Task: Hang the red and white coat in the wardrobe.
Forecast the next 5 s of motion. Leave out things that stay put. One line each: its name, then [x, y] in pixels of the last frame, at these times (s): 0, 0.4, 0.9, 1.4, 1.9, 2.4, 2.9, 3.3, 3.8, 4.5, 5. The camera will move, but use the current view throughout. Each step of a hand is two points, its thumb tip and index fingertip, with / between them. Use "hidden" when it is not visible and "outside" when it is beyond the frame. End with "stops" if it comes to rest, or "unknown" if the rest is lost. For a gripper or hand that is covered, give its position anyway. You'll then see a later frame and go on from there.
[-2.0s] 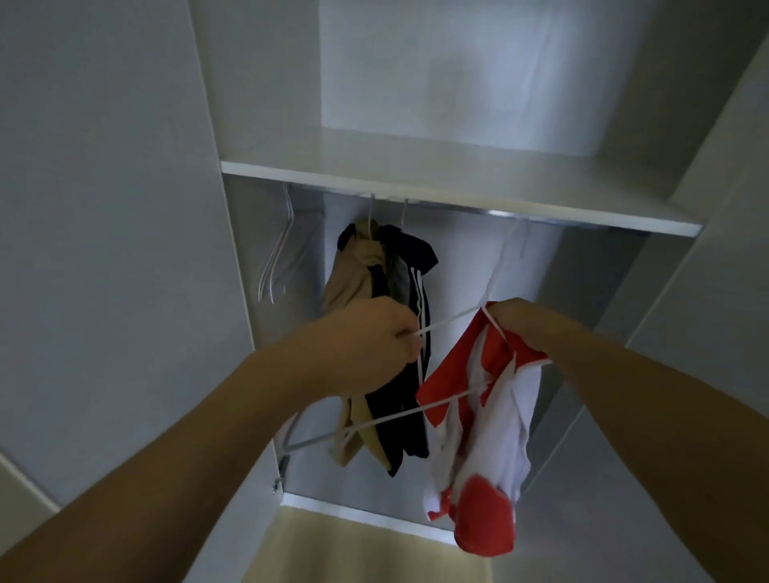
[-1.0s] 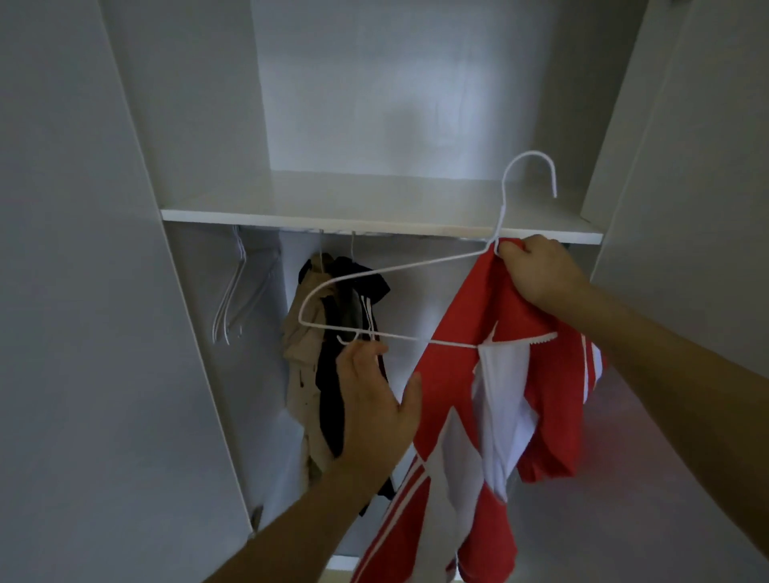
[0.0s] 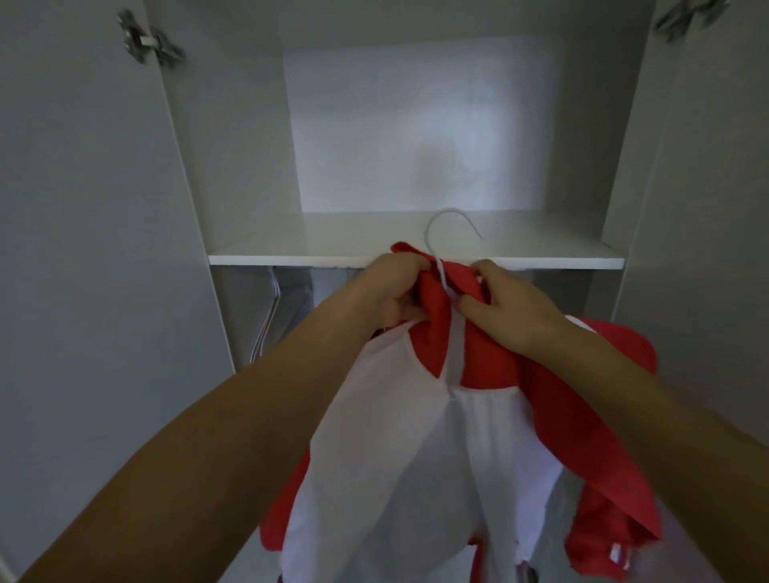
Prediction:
red and white coat: [451, 433] [445, 400] [487, 404] [533, 404] [492, 466] [479, 454] [469, 475] [466, 480] [467, 486] [481, 504] [481, 510]
white clothes hanger: [447, 288] [452, 206] [479, 179] [578, 179] [502, 316] [509, 301] [516, 316] [483, 346] [480, 321] [460, 359] [480, 375]
left hand: [425, 271]/[438, 274] [437, 204]/[444, 214] [499, 460]/[425, 395] [411, 396]/[405, 395] [438, 322]/[442, 318] [385, 382]/[385, 371] [429, 352]/[435, 353] [456, 351]/[456, 345] [465, 357]/[459, 343] [448, 369]/[450, 366] [420, 372]/[434, 384]
right hand: [451, 291]/[458, 269] [446, 291]/[472, 258] [496, 252]/[507, 261] [593, 254]/[602, 240] [505, 390]/[496, 364] [519, 353]/[506, 345] [471, 430]/[487, 342] [466, 392]/[503, 329] [482, 376]/[479, 355] [471, 417]/[481, 429] [490, 410]/[487, 422]

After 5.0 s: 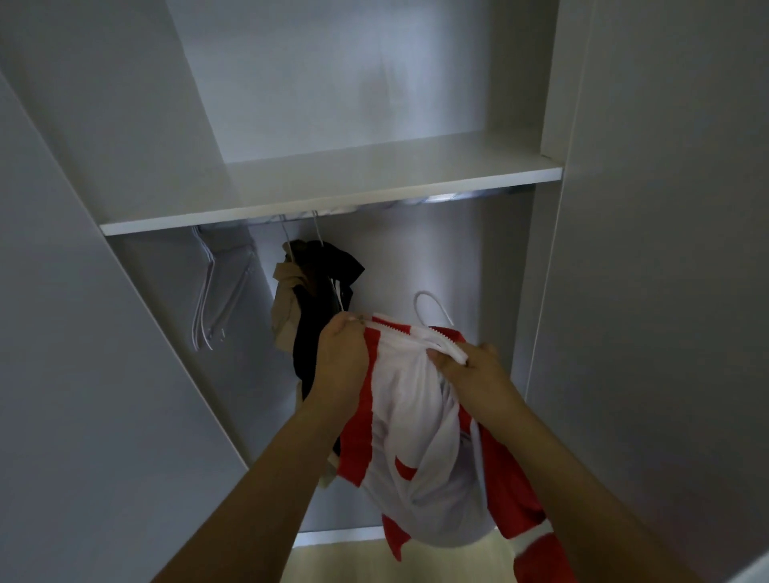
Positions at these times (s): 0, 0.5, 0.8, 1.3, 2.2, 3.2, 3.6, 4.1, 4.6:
red and white coat: [430, 445] [424, 466] [434, 469] [473, 471] [473, 496] [485, 539] [491, 529] [518, 490] [498, 496]
white clothes hanger: [421, 313] [456, 333] [458, 369] [492, 345] [502, 371] [474, 376] [483, 383] [554, 353] [547, 374]
left hand: [355, 319]/[369, 329] [442, 325]/[420, 359] [417, 350]/[418, 369] [466, 376]/[460, 375] [439, 372]/[442, 368] [478, 411]/[484, 416] [473, 421]/[481, 428] [483, 507]/[474, 509] [453, 382]/[456, 401]
right hand: [434, 346]/[433, 358] [463, 367]/[467, 376] [449, 404]/[456, 403] [452, 402]/[460, 381] [505, 396]/[492, 407] [480, 432]/[471, 431] [481, 423]/[471, 425] [527, 379]/[515, 383] [514, 393]/[512, 415]

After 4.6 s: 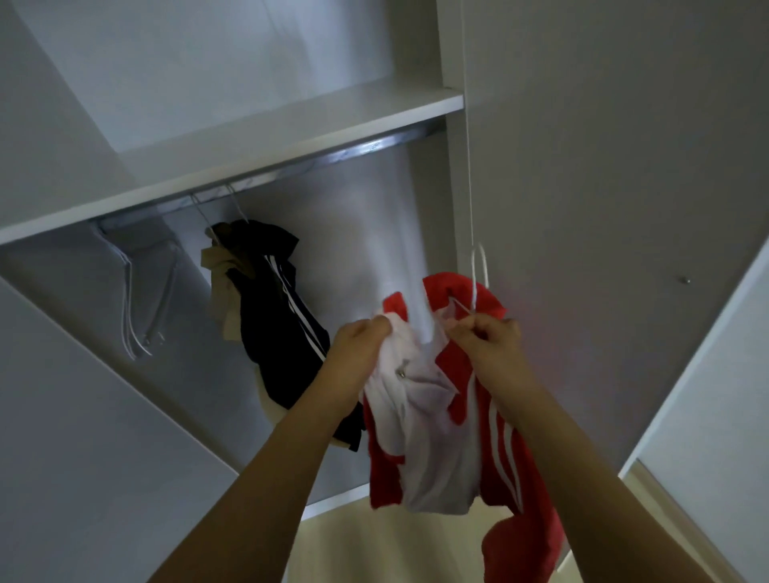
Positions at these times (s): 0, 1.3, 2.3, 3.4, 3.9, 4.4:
red and white coat: [447, 415] [386, 382] [398, 353] [429, 329] [433, 345] [445, 315]
white clothes hanger: [473, 295] [375, 273] [386, 256] [415, 183] [476, 174] [439, 187]
left hand: [390, 323]/[398, 340] [284, 295]/[287, 297] [295, 269]/[307, 296] [404, 290]/[383, 288] [338, 373]/[323, 384] [398, 349]/[397, 345]
right hand: [448, 320]/[448, 339] [387, 323]/[388, 333] [409, 294]/[411, 309] [426, 231]/[420, 244] [475, 208]/[468, 218] [454, 223]/[453, 232]

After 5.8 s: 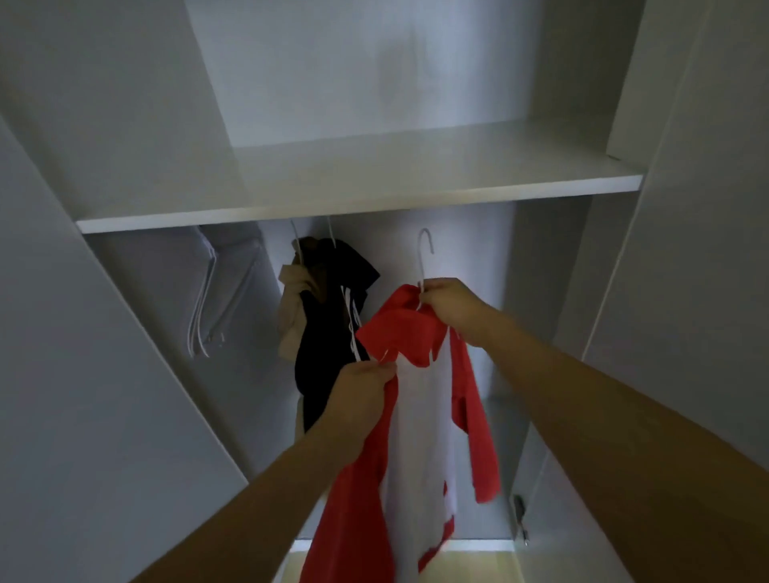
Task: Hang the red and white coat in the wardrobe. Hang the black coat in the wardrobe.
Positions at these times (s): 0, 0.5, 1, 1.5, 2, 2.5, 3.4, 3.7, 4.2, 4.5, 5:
red and white coat: [415, 433] [399, 340] [397, 338] [375, 398] stops
white clothes hanger: [422, 282] [370, 234] [368, 232] [362, 241] hidden hidden hidden hidden hidden hidden hidden
left hand: [392, 368]/[400, 383] [380, 281]/[395, 293] [401, 333]/[397, 330] [497, 392]/[492, 372] outside unknown
right hand: [425, 300]/[418, 303] [395, 251]/[391, 251] [433, 286]/[435, 273] [580, 438]/[588, 400] outside unknown

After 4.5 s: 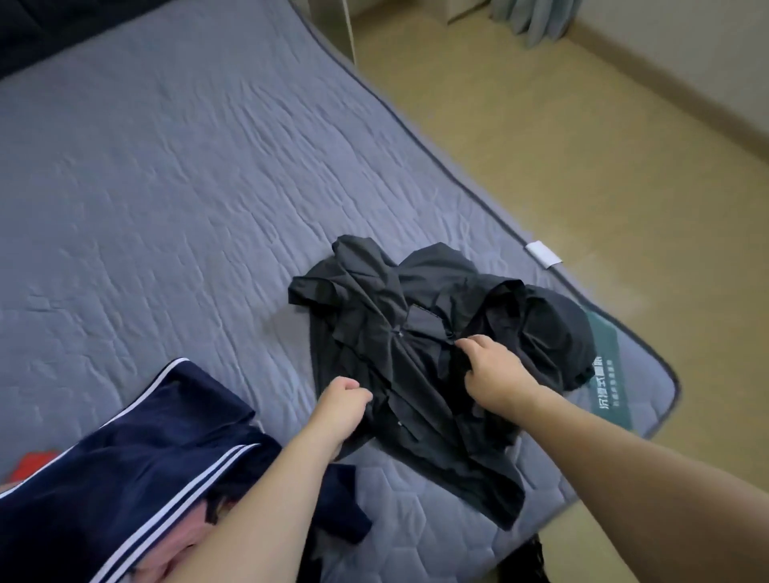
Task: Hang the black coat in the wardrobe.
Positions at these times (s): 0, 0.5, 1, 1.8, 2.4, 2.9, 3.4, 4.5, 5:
black coat: [433, 355] [436, 353] [361, 296] hidden hidden hidden hidden hidden hidden
left hand: [367, 392]/[362, 388] [366, 364]/[365, 364] outside unknown
right hand: [473, 369]/[458, 337] [444, 307]/[447, 310] outside unknown

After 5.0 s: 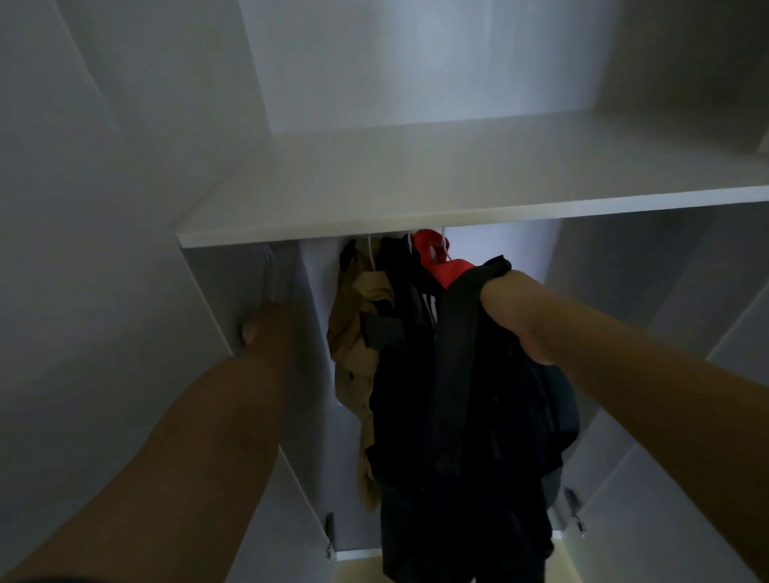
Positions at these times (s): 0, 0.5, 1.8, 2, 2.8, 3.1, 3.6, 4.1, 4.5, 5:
black coat: hidden [418, 396] outside outside outside outside outside outside outside outside
white clothes hanger: [277, 327] [280, 299] hidden outside hidden hidden outside outside outside outside

